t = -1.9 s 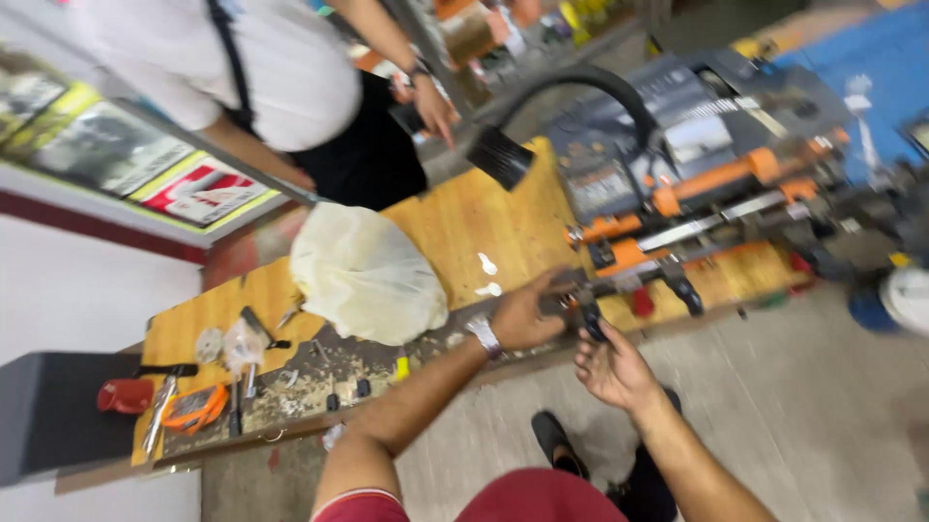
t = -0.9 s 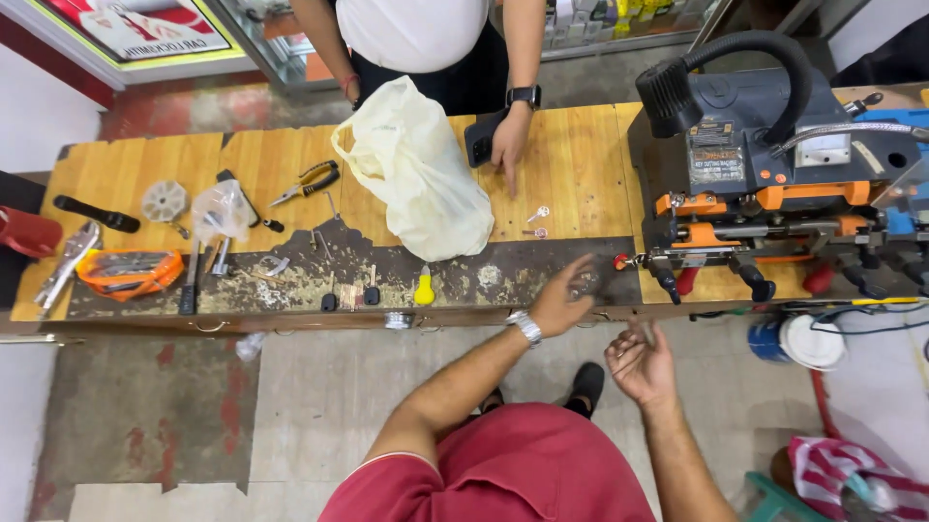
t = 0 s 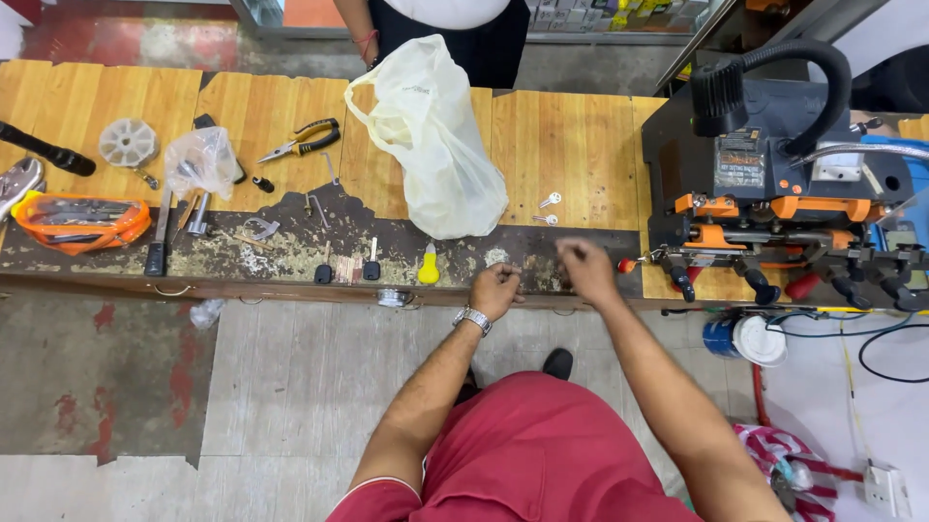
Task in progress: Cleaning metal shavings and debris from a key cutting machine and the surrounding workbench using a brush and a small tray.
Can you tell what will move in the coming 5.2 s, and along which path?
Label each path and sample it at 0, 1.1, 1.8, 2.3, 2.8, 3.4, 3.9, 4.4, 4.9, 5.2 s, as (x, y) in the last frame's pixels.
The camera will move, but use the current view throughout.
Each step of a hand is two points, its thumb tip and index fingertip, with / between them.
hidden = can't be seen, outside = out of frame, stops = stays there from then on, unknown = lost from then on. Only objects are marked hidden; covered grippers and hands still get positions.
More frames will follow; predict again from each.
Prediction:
silver key with round head: (550, 200) (555, 195) (592, 293) (616, 330) (663, 313) (623, 257) (625, 261) (629, 262) stops
key with red tag: (630, 264) (630, 264) (630, 264) (630, 267) (620, 261) (607, 267) (621, 267) stops
left hand: (517, 280)/(523, 275) (509, 279)/(515, 272) (513, 279)/(516, 274) (634, 275)/(644, 262) (620, 272)/(623, 267) (608, 263)/(618, 258) (607, 268)/(621, 263) (609, 268)/(623, 263) (615, 269)/(629, 259) (616, 269)/(628, 259)
right hand: (560, 251)/(557, 247) (551, 200)/(561, 200) (591, 302)/(591, 298) (625, 336)/(622, 334) (680, 319)/(672, 308) (640, 255)/(641, 250) (643, 249)/(638, 249) (647, 257)/(642, 243) (643, 244)/(632, 240) (646, 245)/(636, 240)

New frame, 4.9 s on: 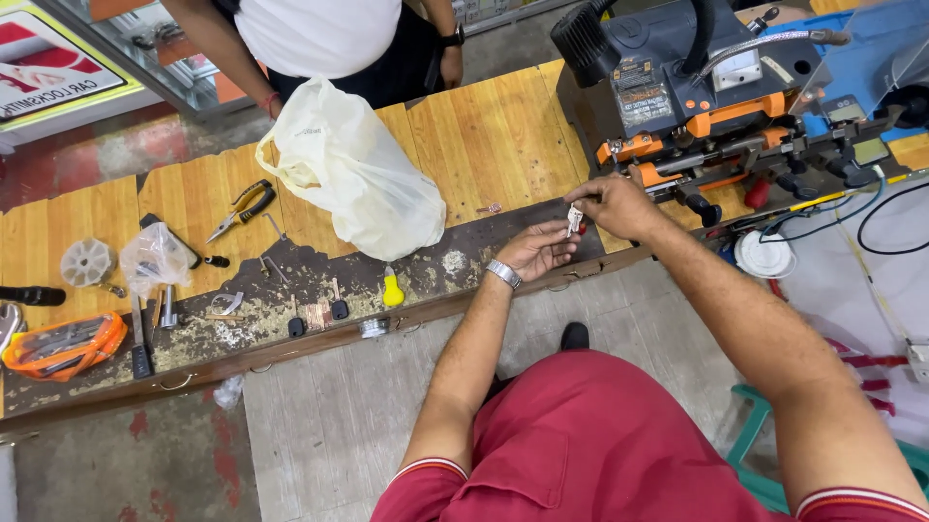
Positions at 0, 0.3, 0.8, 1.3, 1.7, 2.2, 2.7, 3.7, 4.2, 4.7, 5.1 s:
left hand: (564, 235)/(574, 222) (566, 234)/(574, 221) (567, 233)/(571, 221) (572, 232)/(572, 219) (567, 226)/(572, 216) (572, 229)/(577, 215) (580, 230)/(582, 216) (575, 228)/(581, 213) (573, 226)/(582, 212) (583, 210)/(585, 207) (582, 210)/(583, 206)
right hand: (577, 203)/(567, 203) (580, 204)/(570, 201) (572, 235)/(573, 203) (573, 237)/(574, 206) (577, 231)/(574, 201) stops

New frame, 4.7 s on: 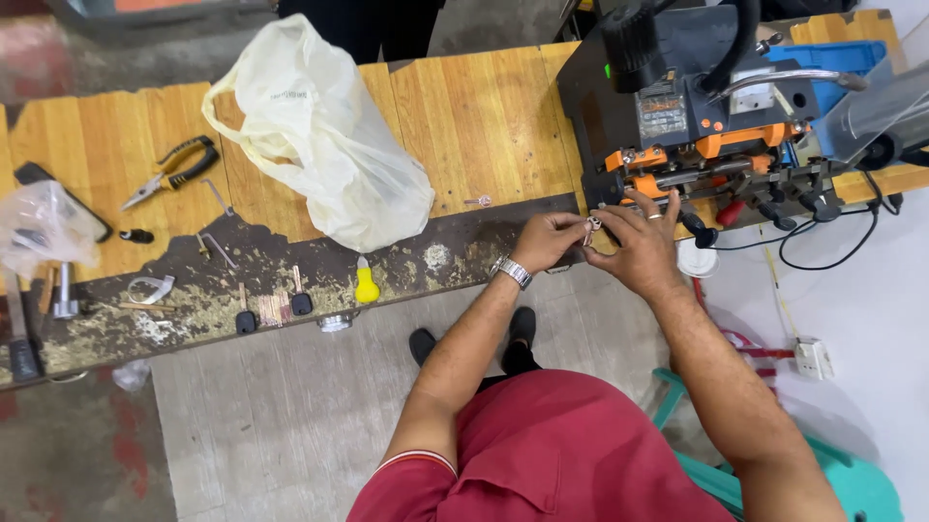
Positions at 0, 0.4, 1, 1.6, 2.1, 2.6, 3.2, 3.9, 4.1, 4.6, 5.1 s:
silver key with round head: (591, 229) (588, 229) (567, 230) (507, 177) (498, 183) stops
black clamp lever: hidden hidden hidden (623, 241) (623, 241) (606, 242) (596, 255) (599, 248) (604, 237) (606, 246) (597, 250)
left hand: (593, 226)/(593, 221) (592, 226)/(590, 219) (558, 237)/(560, 229) (483, 339)/(489, 325) (502, 286)/(502, 267) (613, 232)/(620, 207) (615, 236)/(631, 208) (615, 232)/(628, 206) (618, 233)/(626, 203) (620, 219)/(622, 207) (627, 214)/(629, 209)
right hand: (587, 245)/(592, 213) (587, 247)/(596, 214) (561, 265)/(576, 217) (494, 194)/(516, 165) (567, 291)/(551, 291) (613, 249)/(597, 253) (603, 258)/(588, 264) (608, 245)/(595, 254) (622, 241)/(599, 259) (609, 246)/(603, 256) (600, 251)/(586, 261)

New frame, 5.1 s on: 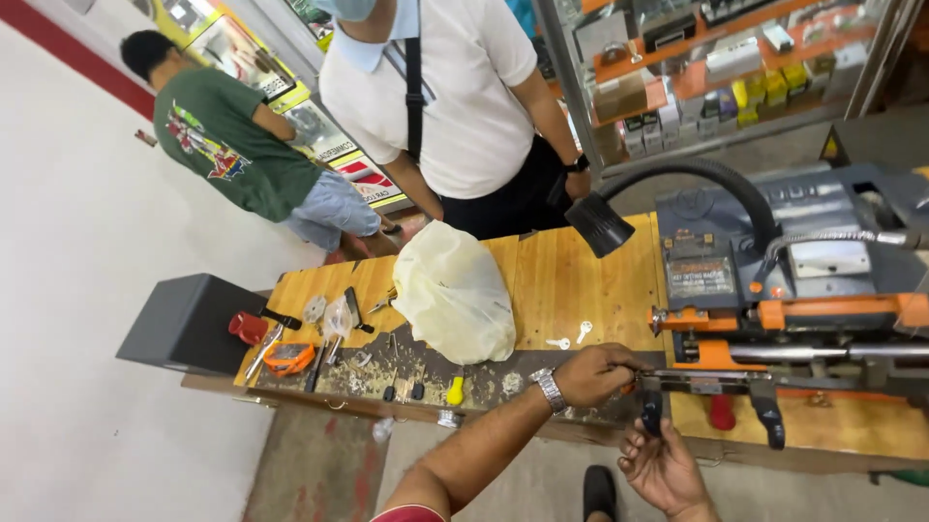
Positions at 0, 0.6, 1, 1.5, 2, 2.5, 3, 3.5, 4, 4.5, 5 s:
small silver key blank: (559, 342) (559, 342) (559, 342) (559, 342) (550, 334) (539, 325) (618, 400) (653, 434) (704, 351) (720, 366) (722, 362)
black clamp lever: (771, 422) (771, 422) (771, 422) (771, 422) (771, 422) (771, 422) (771, 422) (771, 422) (771, 422) (771, 422) (735, 402)
left hand: (628, 369)/(650, 367) (619, 368)/(646, 365) (599, 374)/(611, 346) (543, 355)/(545, 335) (550, 341)/(551, 333) (539, 329)/(537, 328) (597, 390)/(605, 376) (639, 440)/(650, 431) (698, 358)/(709, 349) (712, 375)/(728, 370) (708, 378)/(730, 373)
right hand: (663, 417)/(636, 422) (645, 422)/(621, 421) (685, 435)/(635, 435) (706, 482)/(688, 478) (693, 473)/(688, 471) (667, 446)/(666, 444) (627, 413)/(627, 403) (685, 442)/(684, 433) (781, 468)/(770, 466) (765, 451)/(754, 456) (732, 417)/(751, 440)

